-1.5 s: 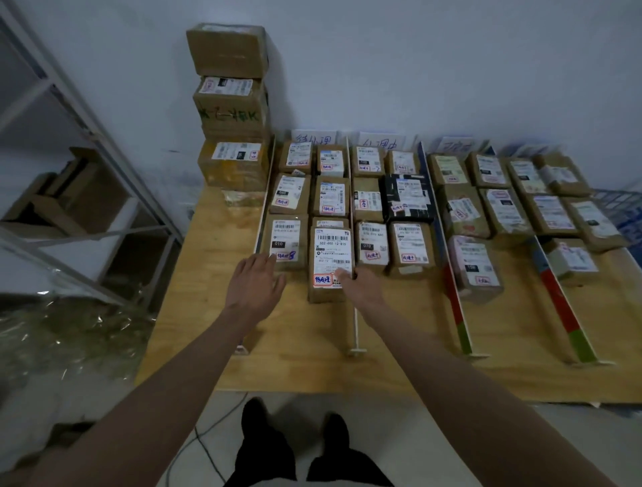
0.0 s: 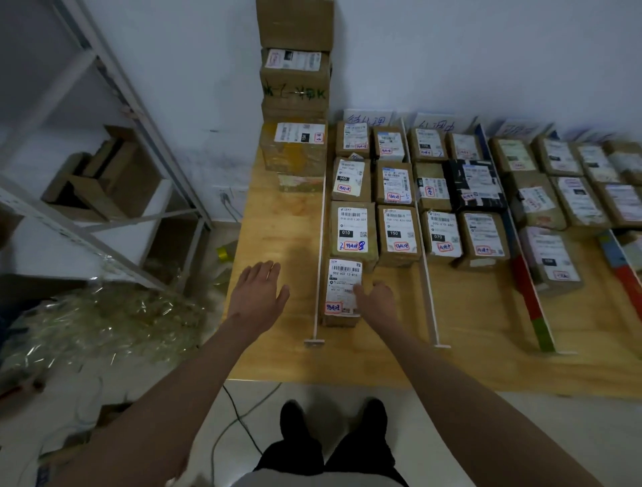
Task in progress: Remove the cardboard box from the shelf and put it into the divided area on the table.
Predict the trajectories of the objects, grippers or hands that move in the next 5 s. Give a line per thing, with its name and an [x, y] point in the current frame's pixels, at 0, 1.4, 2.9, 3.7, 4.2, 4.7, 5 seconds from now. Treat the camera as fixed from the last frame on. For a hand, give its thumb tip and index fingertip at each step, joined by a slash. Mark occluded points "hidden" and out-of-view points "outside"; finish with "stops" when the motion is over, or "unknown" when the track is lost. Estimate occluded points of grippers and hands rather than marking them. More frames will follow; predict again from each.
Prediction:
cardboard box marked 2-2: [295, 22] [295, 22] [283, 135] [389, 218] [534, 275] outside outside
left hand: [286, 284]/[276, 263] [267, 15]/[250, 1] [248, 78]/[243, 81] [330, 221]/[322, 195] [480, 266]/[467, 230] outside/[635, 298] outside
right hand: [357, 284]/[372, 284] [332, 14]/[343, 11] [300, 128]/[301, 142] [410, 236]/[411, 248] [575, 304]/[567, 310] outside outside

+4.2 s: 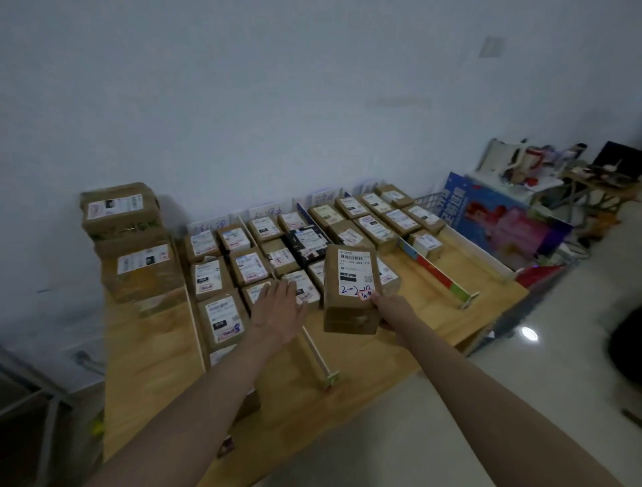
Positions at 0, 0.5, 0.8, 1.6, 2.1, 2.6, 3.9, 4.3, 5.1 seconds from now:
cardboard box marked 2-2: [352, 287] [461, 282] [484, 269] [483, 237] [466, 236] [458, 238] stops
left hand: [307, 297]/[293, 278] [423, 289]/[405, 274] [445, 278]/[429, 267] [447, 244]/[434, 240] [449, 239]/[433, 238] [446, 240]/[430, 239] [369, 276]/[344, 273] [313, 302]/[286, 302] [172, 293]/[147, 293]
right hand: [373, 293]/[377, 300] [481, 285]/[480, 298] [502, 273]/[500, 288] [499, 241]/[500, 251] [480, 237]/[481, 247] [472, 238]/[475, 246] [394, 242]/[380, 233] [339, 264]/[326, 255] [232, 254]/[234, 249]

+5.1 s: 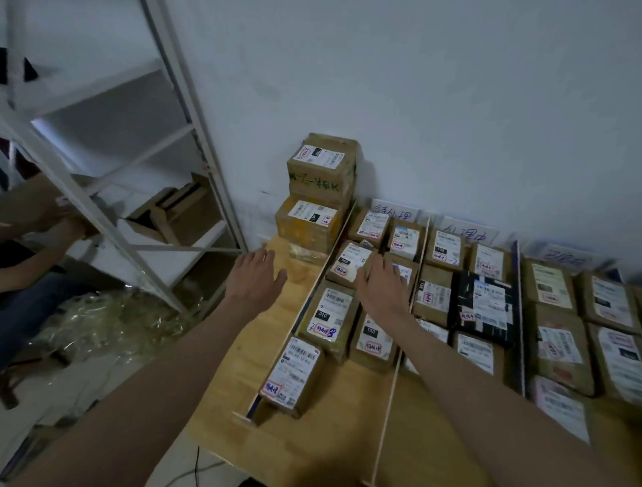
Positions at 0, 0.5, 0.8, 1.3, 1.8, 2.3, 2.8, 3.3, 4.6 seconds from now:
cardboard box with green writing: [321, 169] [321, 169] [321, 169] [321, 163] [311, 199] [322, 227] [374, 277] [419, 318] outside
left hand: [284, 267]/[273, 252] [278, 211]/[270, 205] [289, 172]/[282, 169] [295, 161]/[293, 156] [281, 163]/[283, 169] [302, 208]/[302, 221] [338, 245]/[334, 246] [363, 287]/[354, 283] [542, 400]/[516, 377]
right hand: [362, 267]/[372, 262] [336, 222]/[347, 222] [333, 186]/[346, 185] [329, 162]/[344, 158] [339, 184]/[344, 179] [325, 212]/[337, 221] [390, 266]/[386, 277] [441, 313]/[433, 321] outside

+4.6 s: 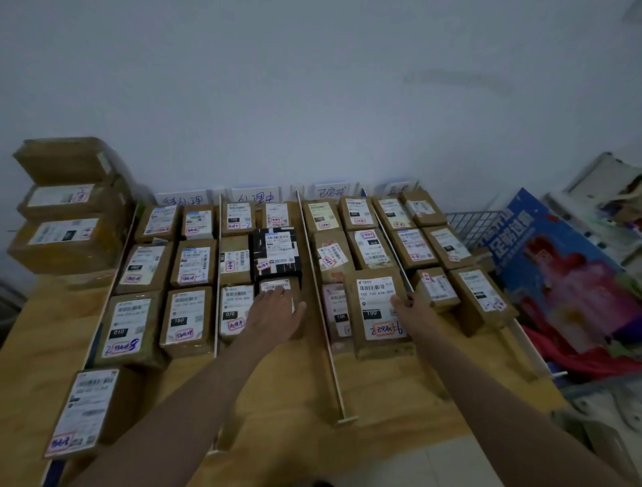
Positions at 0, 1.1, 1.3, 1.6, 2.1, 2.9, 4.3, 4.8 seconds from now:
cardboard box with green writing: [378, 311] [394, 307] stops
cardboard box with yellow tape: [65, 242] [65, 242] [65, 242] [65, 242] [65, 242] [65, 242] [40, 267] [56, 266]
left hand: [302, 300]/[290, 293] [335, 290]/[320, 287] [320, 278]/[305, 274] [249, 287]/[232, 280] [79, 358]/[64, 346] outside outside outside
right hand: [394, 295]/[396, 296] [411, 290]/[416, 289] [391, 264]/[391, 257] [322, 258]/[318, 247] [200, 306]/[203, 286] [102, 250]/[117, 239] [21, 259]/[52, 268] [28, 270]/[50, 278]

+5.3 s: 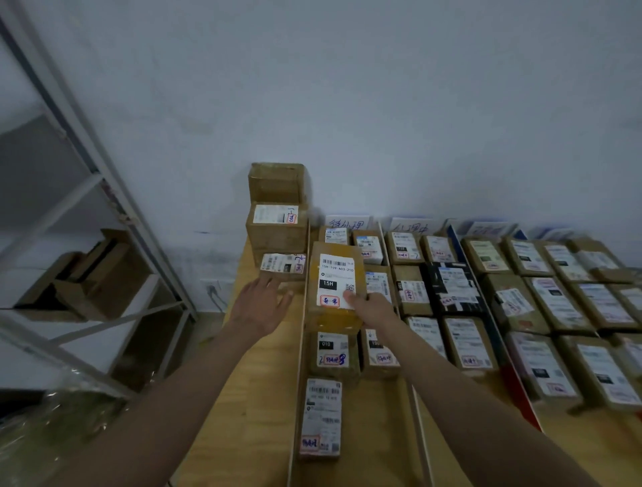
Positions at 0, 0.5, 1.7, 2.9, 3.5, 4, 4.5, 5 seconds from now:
cardboard box with yellow tape: [335, 285] [398, 322] [626, 355] outside outside stops
left hand: [290, 290]/[282, 276] [353, 335]/[337, 318] [570, 377]/[535, 359] outside/[634, 415] [616, 400]/[576, 382] [472, 413]/[434, 393] [353, 377]/[321, 356] [277, 300]/[257, 296]
right hand: [346, 291]/[352, 300] [417, 330]/[417, 336] outside outside outside [555, 381]/[541, 353] [430, 341]/[424, 319] [352, 277]/[353, 264]

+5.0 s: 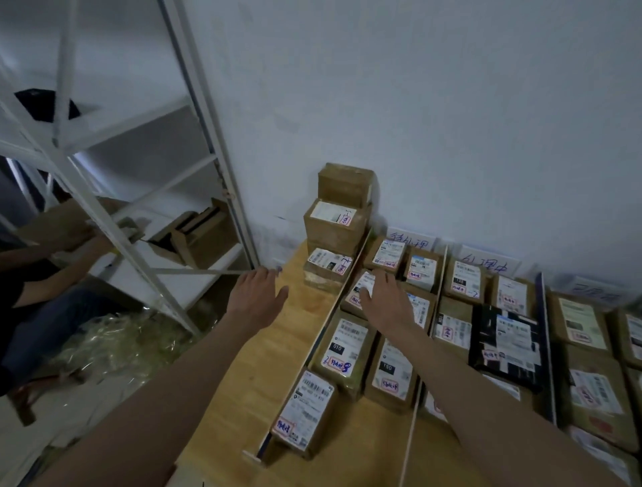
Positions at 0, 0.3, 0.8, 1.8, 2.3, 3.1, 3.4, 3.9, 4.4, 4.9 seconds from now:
cardboard box with pale label marked 5: [335, 225] [335, 225] [334, 222] [330, 243] [333, 245] [477, 340] [555, 422] outside outside outside
left hand: [286, 285]/[275, 276] [292, 242]/[283, 232] [312, 214]/[303, 210] [317, 220]/[311, 224] [313, 220]/[317, 220] [405, 310]/[399, 296] [476, 399]/[458, 375] [575, 462]/[550, 426] outside/[593, 463] outside
right hand: [364, 286]/[374, 275] [360, 250]/[370, 246] [351, 227]/[355, 227] [332, 237]/[340, 243] [334, 245]/[340, 252] [485, 360]/[488, 371] [598, 471]/[592, 473] outside outside outside

